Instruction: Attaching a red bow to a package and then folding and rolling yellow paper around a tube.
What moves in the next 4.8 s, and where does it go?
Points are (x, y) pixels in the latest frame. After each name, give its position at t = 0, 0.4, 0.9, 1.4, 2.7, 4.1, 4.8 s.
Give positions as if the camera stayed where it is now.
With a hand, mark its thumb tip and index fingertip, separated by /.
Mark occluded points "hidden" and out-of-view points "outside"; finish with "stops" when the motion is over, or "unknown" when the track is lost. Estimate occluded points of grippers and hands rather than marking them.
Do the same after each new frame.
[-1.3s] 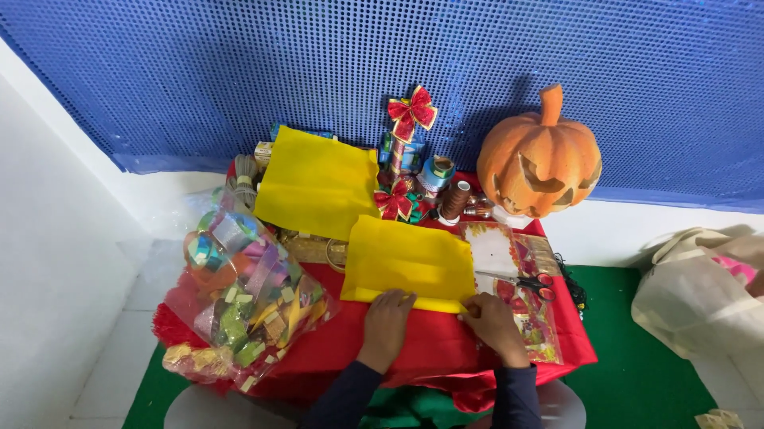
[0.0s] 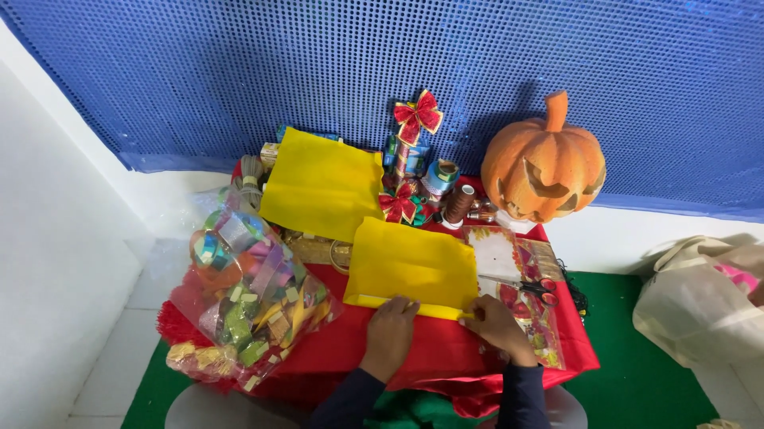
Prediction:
left hand: (410, 318)/(417, 301) (410, 312)/(416, 299) (410, 308)/(412, 303) (400, 328)/(404, 313) (448, 367)/(411, 307) (431, 330)/(406, 278) (428, 325)/(407, 281)
right hand: (460, 319)/(468, 316) (479, 291)/(484, 298) (428, 314)/(418, 300) (431, 322)/(420, 311) (436, 314)/(421, 310) (432, 310)/(425, 293) (426, 305)/(417, 297)

